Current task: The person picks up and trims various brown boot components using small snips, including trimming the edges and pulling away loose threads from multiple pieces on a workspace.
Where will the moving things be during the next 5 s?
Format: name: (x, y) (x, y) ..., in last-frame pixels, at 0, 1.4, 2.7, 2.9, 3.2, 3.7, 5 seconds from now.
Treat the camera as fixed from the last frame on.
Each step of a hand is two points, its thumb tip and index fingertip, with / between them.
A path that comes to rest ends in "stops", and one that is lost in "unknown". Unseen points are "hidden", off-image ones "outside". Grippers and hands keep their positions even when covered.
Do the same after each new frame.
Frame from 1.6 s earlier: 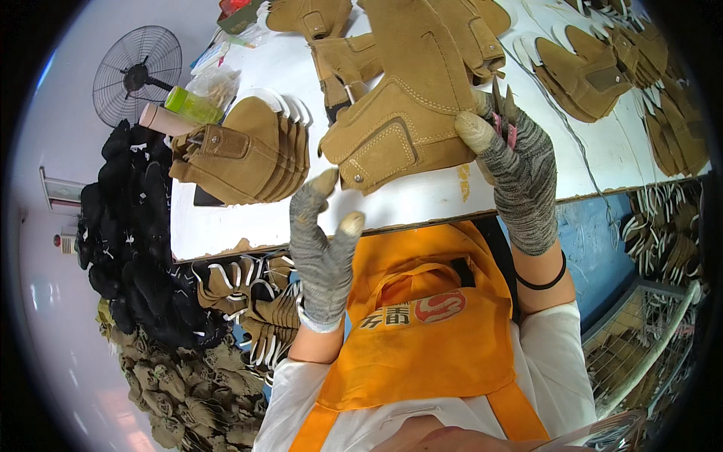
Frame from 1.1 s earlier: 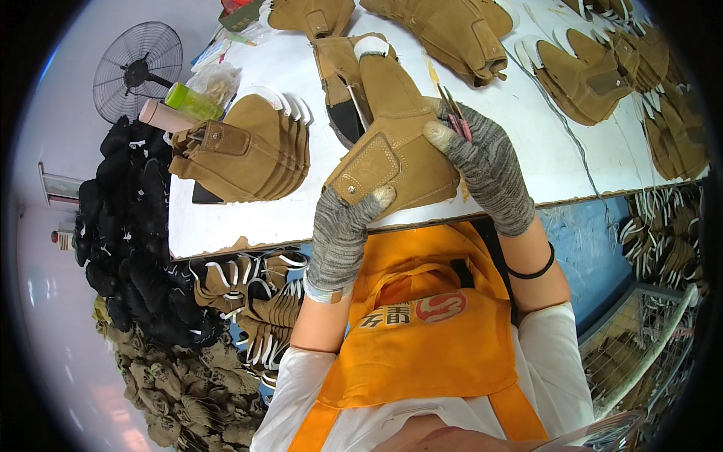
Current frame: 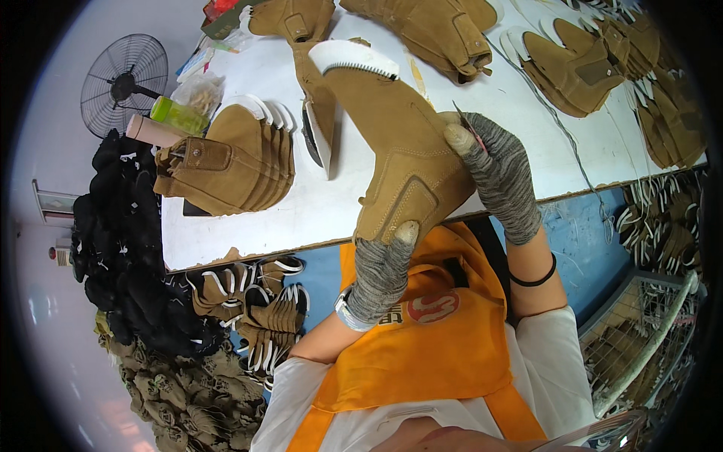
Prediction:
small pink-handled snips: (471, 128) (461, 134) (447, 185) (444, 190) (451, 186) (442, 189) (446, 180)
brown suede boot upper: (401, 147) (374, 138) (349, 145) (348, 145) (350, 146) (350, 146) (357, 145)
left hand: (413, 226)/(401, 195) (401, 245)/(383, 204) (395, 245)/(354, 211) (395, 243)/(354, 209) (393, 242)/(360, 210) (394, 243)/(362, 211) (387, 238)/(356, 206)
right hand: (449, 132)/(445, 124) (434, 160)/(434, 123) (440, 195)/(449, 173) (437, 195)/(445, 175) (441, 193)/(451, 172) (437, 196)/(449, 174) (432, 184)/(442, 164)

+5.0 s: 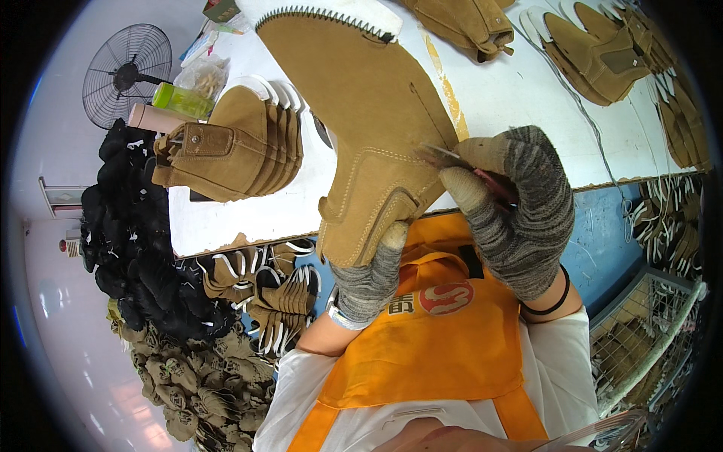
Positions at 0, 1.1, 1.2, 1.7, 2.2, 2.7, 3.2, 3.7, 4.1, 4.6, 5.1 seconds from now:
small pink-handled snips: (469, 169) (551, 120) (533, 132) (479, 154) (473, 181) (461, 170) (459, 165) (586, 162) (583, 153) (576, 153) (575, 150)
brown suede boot upper: (367, 127) (429, 98) (435, 103) (444, 117) (447, 106) (452, 110) (451, 111) (485, 116) (484, 129) (479, 131) (475, 133)
left hand: (400, 229)/(367, 193) (422, 191)/(417, 154) (430, 187)/(427, 150) (451, 212)/(448, 185) (441, 207)/(441, 186) (447, 214)/(447, 195) (442, 217)/(444, 195) (491, 207)/(494, 191) (497, 214)/(499, 199) (496, 221)/(495, 210) (494, 226)/(493, 218)
right hand: (453, 173)/(465, 151) (535, 106)/(520, 115) (499, 135)/(490, 128) (448, 165)/(444, 159) (469, 193)/(476, 151) (465, 184)/(463, 143) (469, 176)/(458, 142) (612, 152)/(577, 110) (609, 144)/(561, 114) (597, 142)/(554, 115) (594, 140)/(552, 113)

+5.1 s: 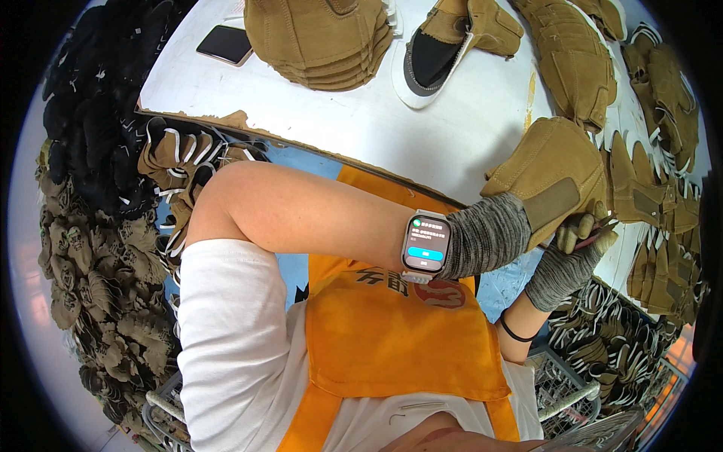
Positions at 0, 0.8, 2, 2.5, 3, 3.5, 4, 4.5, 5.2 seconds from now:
small pink-handled snips: (595, 236) (607, 287) (580, 195) (555, 131) (495, 40) outside outside (386, 4) (362, 24)
brown suede boot upper: (548, 176) (601, 137) (557, 130) (569, 138) (553, 90) outside outside outside outside
left hand: (519, 250)/(518, 243) (526, 184)/(522, 175) (507, 162)/(493, 123) (531, 180)/(524, 131) (498, 121)/(497, 65) outside (228, 19)/(232, 10) outside outside
right hand: (613, 240)/(596, 203) (611, 252)/(602, 252) (578, 194)/(563, 169) (566, 196)/(555, 166) (570, 161)/(572, 124) outside outside/(365, 18) (367, 1)/(375, 23) outside/(375, 2)

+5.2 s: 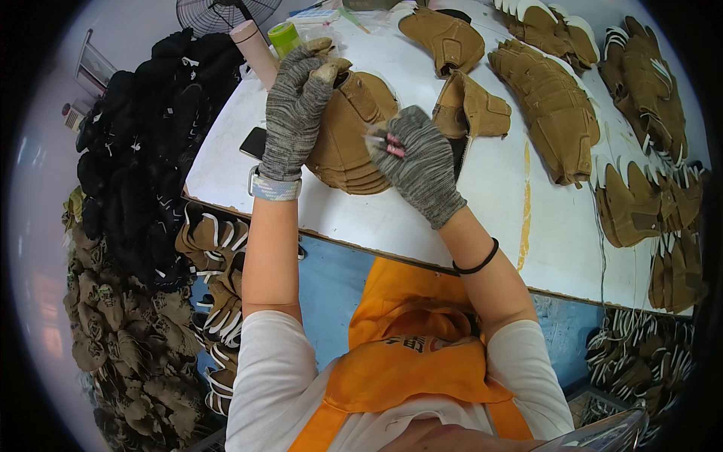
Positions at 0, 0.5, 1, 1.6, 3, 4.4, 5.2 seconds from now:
small pink-handled snips: (387, 142) (394, 133) (376, 97) (423, 113) (417, 99) (420, 128) (378, 105)
left hand: (329, 71)/(334, 63) (325, 70)/(336, 65) (352, 60)/(337, 64) (346, 104)/(364, 61) (370, 95)/(366, 81) (364, 92)/(362, 76) (364, 86)/(360, 77)
right hand: (395, 116)/(394, 121) (370, 128)/(377, 124) (367, 110)/(381, 99) (389, 109)/(396, 91) (386, 107)/(394, 99) (426, 94)/(405, 106) (378, 127)/(376, 127)

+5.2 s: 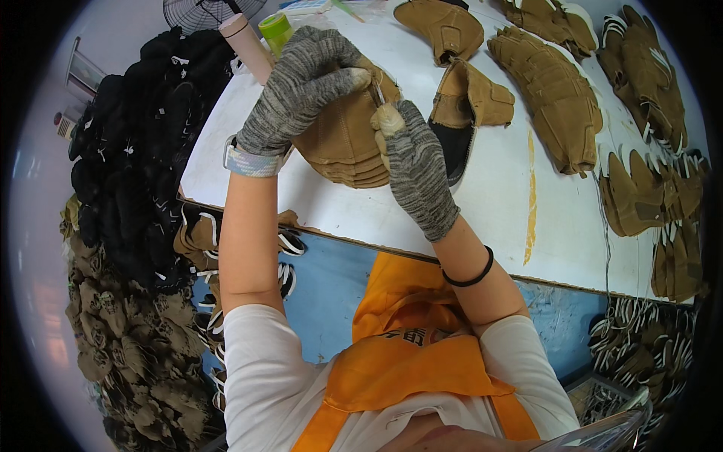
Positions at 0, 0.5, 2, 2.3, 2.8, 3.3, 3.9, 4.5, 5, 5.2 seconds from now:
small pink-handled snips: (380, 96) (391, 103) hidden (627, 256) (615, 241) (599, 223) (566, 213) (547, 212) (555, 216) (558, 216)
brown suede boot upper: (348, 121) (352, 119) (377, 111) stops
brown suede boot upper: (467, 107) (467, 107) (539, 185) (546, 199) (546, 208) (545, 208) (532, 219) (539, 224) (542, 228) (546, 229)
left hand: (366, 76)/(361, 67) (364, 83)/(363, 62) (470, 166)/(524, 167) (487, 194)/(494, 165) (504, 242)/(491, 189) (513, 247)/(498, 190) (486, 233)/(487, 188) (507, 244)/(500, 189) (508, 243)/(498, 194) (512, 246)/(504, 195)
right hand: (381, 119)/(378, 119) (386, 131)/(375, 133) (572, 238)/(568, 228) (607, 243)/(611, 220) (550, 209)/(559, 188) (577, 207)/(563, 190) (553, 228)/(560, 211) (543, 222)/(553, 206) (549, 223)/(560, 206) (552, 223)/(568, 205)

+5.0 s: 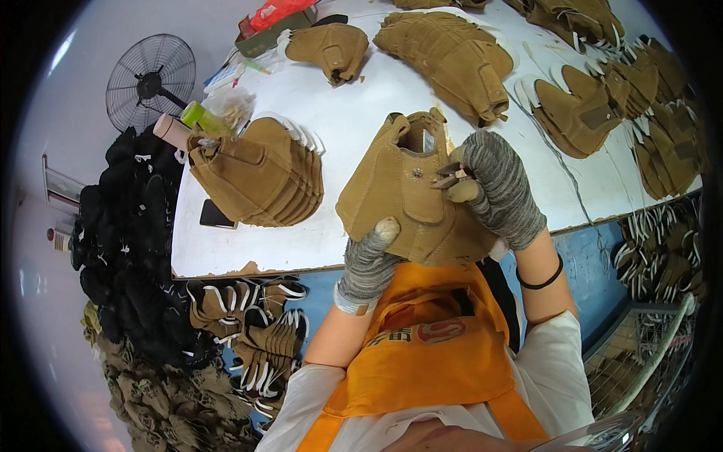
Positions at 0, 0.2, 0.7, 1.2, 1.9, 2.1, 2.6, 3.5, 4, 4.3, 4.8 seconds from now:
small pink-handled snips: (451, 175) (450, 175) (470, 158) (443, 201) (475, 164) (519, 142) (472, 165) (460, 178) (463, 187) (440, 187) (436, 197)
brown suede boot upper: (409, 198) (409, 197) (410, 192) (385, 175) (396, 189) (398, 191) (378, 177) (377, 175) (374, 175) (379, 180) (374, 172)
left hand: (389, 226)/(390, 182) (392, 226)/(393, 180) (395, 221)/(390, 179) (408, 219)/(382, 184) (380, 226)/(373, 180) (369, 225)/(373, 179) (374, 209)/(360, 174) (430, 217)/(404, 186) (395, 205)/(362, 175) (385, 213)/(367, 175) (392, 212)/(370, 181)
right hand: (446, 186)/(451, 163) (446, 185)/(456, 158) (462, 172)/(464, 142) (442, 183)/(445, 158) (448, 162)/(453, 140) (483, 133)/(489, 122) (445, 172)/(449, 146) (426, 205)/(435, 188) (445, 190)/(449, 176) (444, 202)/(446, 180) (441, 207)/(447, 185)

